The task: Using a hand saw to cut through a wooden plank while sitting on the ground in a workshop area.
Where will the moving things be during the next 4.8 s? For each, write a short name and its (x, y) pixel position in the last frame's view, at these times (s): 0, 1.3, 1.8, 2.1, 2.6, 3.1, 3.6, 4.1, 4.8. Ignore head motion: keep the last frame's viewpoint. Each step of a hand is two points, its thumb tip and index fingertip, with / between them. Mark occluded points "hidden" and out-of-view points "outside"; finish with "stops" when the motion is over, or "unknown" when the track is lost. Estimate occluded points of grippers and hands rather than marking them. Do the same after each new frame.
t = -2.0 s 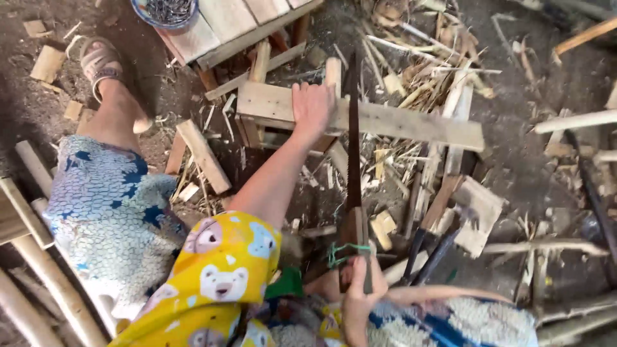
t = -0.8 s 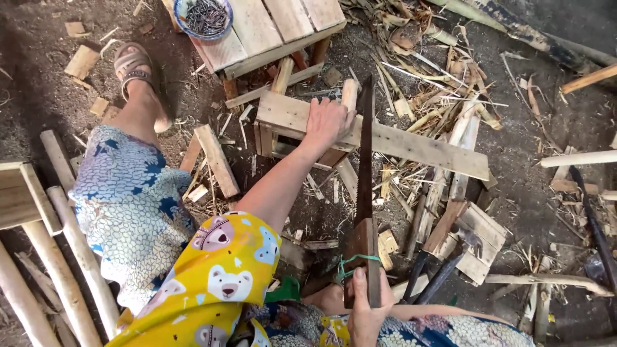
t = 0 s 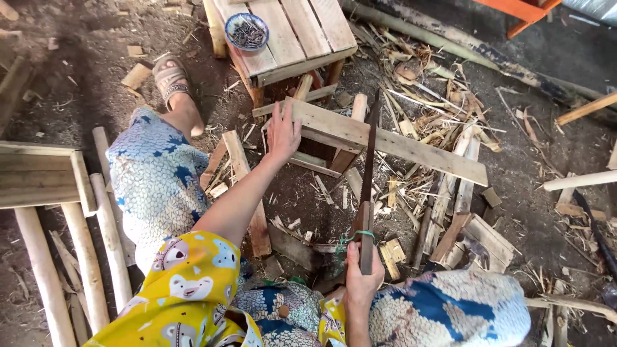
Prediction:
hand saw with wooden handle: (367, 188) (365, 172) (366, 176) (365, 177) (363, 182) (360, 190) (364, 163) (362, 159) (421, 162)
long flat wooden plank: (386, 141) (384, 131) (383, 132) (377, 126) (376, 131) (376, 137) (372, 136) stops
left hand: (299, 122)/(291, 104) (318, 98)/(317, 100) (337, 106)/(330, 106) (341, 107)/(330, 107) (340, 136)/(338, 103) (342, 114)/(334, 116) (348, 108)/(335, 123) (346, 107)/(336, 124) (345, 112)/(341, 122)
right hand: (350, 248)/(351, 248) (350, 227)/(352, 226) (356, 238)/(354, 233) (363, 242)/(355, 236) (361, 251)/(354, 241) (356, 258)/(353, 248) (354, 219)/(357, 216) (349, 218)/(348, 217) (397, 213)/(401, 214)

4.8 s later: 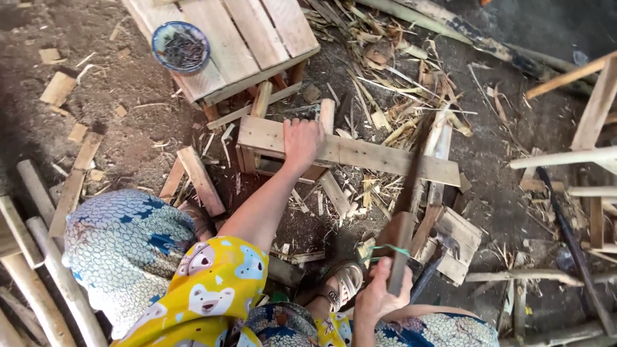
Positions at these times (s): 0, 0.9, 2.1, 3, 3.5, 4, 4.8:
hand saw with wooden handle: (407, 200) (375, 227) (375, 227) (378, 221) (443, 218) (362, 184) (344, 172)
left hand: (319, 129)/(315, 140) (319, 128)/(314, 140) (320, 126)/(314, 135) (328, 126)/(319, 138) (334, 132)/(324, 125) (327, 129)/(318, 132) (325, 137)/(319, 140)
right hand: (386, 258)/(389, 256) (314, 231)/(342, 215) (230, 252)/(236, 240) (337, 251)/(346, 248) (415, 247)/(415, 245) (358, 240)/(356, 238) (339, 232)/(338, 230)

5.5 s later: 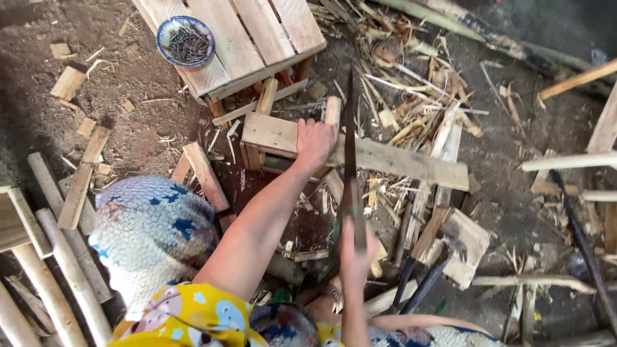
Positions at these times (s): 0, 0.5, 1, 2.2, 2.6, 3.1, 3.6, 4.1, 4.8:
hand saw with wooden handle: (351, 166) (350, 149) (350, 171) (353, 162) (350, 179) (349, 165) (349, 157) (353, 154) (339, 214)
long flat wooden plank: (356, 153) (355, 147) (355, 167) (357, 149) (356, 145) (354, 155) (353, 155) (361, 149) (350, 150)
right hand: (346, 228)/(345, 232) (343, 213)/(340, 217) (343, 225)/(339, 232) (345, 228)/(350, 220) (346, 248)/(347, 249) (339, 225)/(341, 229) (344, 208)/(339, 226) (342, 222)/(339, 225) (329, 280)/(324, 284)

